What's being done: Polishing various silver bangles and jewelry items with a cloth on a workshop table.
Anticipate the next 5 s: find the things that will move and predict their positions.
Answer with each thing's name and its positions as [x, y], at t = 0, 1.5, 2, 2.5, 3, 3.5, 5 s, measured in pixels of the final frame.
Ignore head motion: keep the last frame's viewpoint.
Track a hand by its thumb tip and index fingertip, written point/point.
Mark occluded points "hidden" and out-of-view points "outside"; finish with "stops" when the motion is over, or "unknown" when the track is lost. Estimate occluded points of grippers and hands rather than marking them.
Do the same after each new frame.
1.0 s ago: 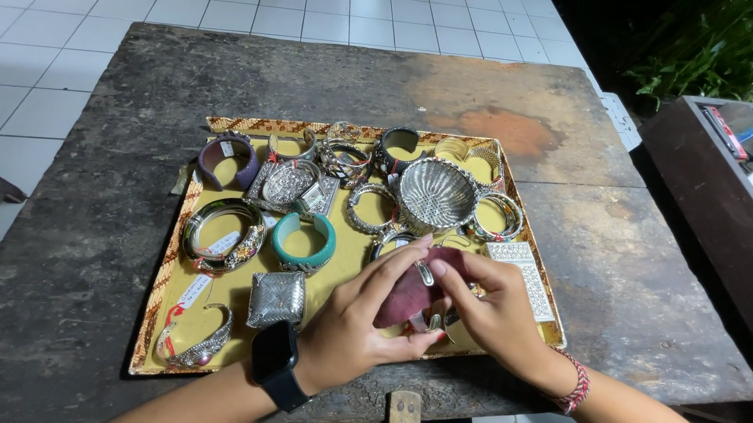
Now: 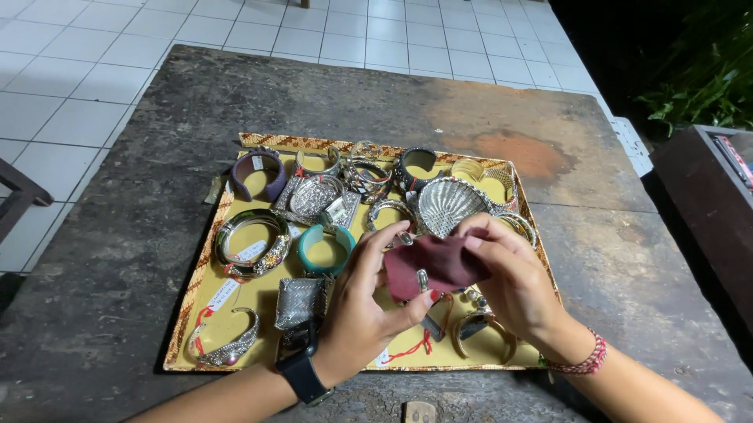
silver open cuff bangle: [413, 264] [444, 339] [460, 320] [468, 320] [470, 325] [446, 303] [449, 346]
maroon polishing cloth: [435, 264] [446, 317] [443, 329] [444, 328] [440, 339] [440, 319] [453, 324]
left hand: [428, 294]/[407, 228] [457, 385]/[450, 294] [462, 372]/[456, 281] [460, 372]/[460, 285] [462, 383]/[459, 292] [458, 360]/[445, 265] [459, 380]/[462, 304]
right hand: [470, 243]/[460, 242] [442, 301]/[458, 301] [440, 309]/[436, 313] [438, 310]/[446, 312] [428, 330]/[448, 318] [433, 325]/[421, 293] [455, 310]/[482, 324]

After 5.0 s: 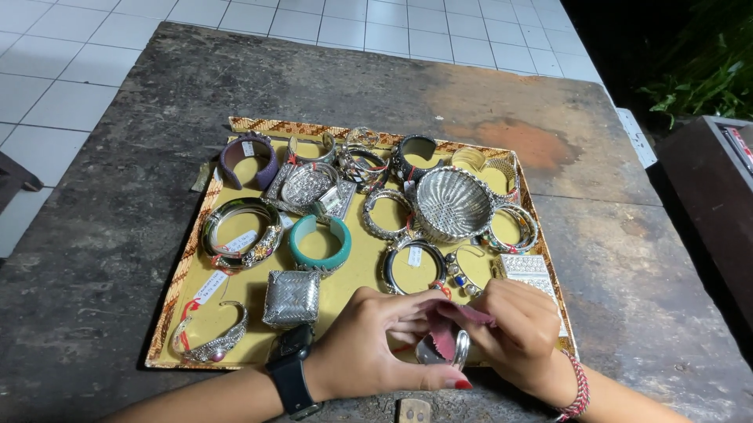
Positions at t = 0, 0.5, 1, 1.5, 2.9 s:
silver open cuff bangle: [447, 348] [455, 344] [469, 339] [456, 305] [458, 315]
maroon polishing cloth: [452, 323] [454, 328] [445, 354] [436, 316] [436, 326]
left hand: [458, 385]/[461, 303] [466, 396]/[454, 290] [460, 379]/[460, 302] [459, 354]/[442, 267] [461, 366]/[452, 276]
right hand: [455, 309]/[482, 323] [436, 303]/[458, 308] [432, 346]/[421, 344] [428, 318]/[440, 335] [441, 296]/[461, 326]

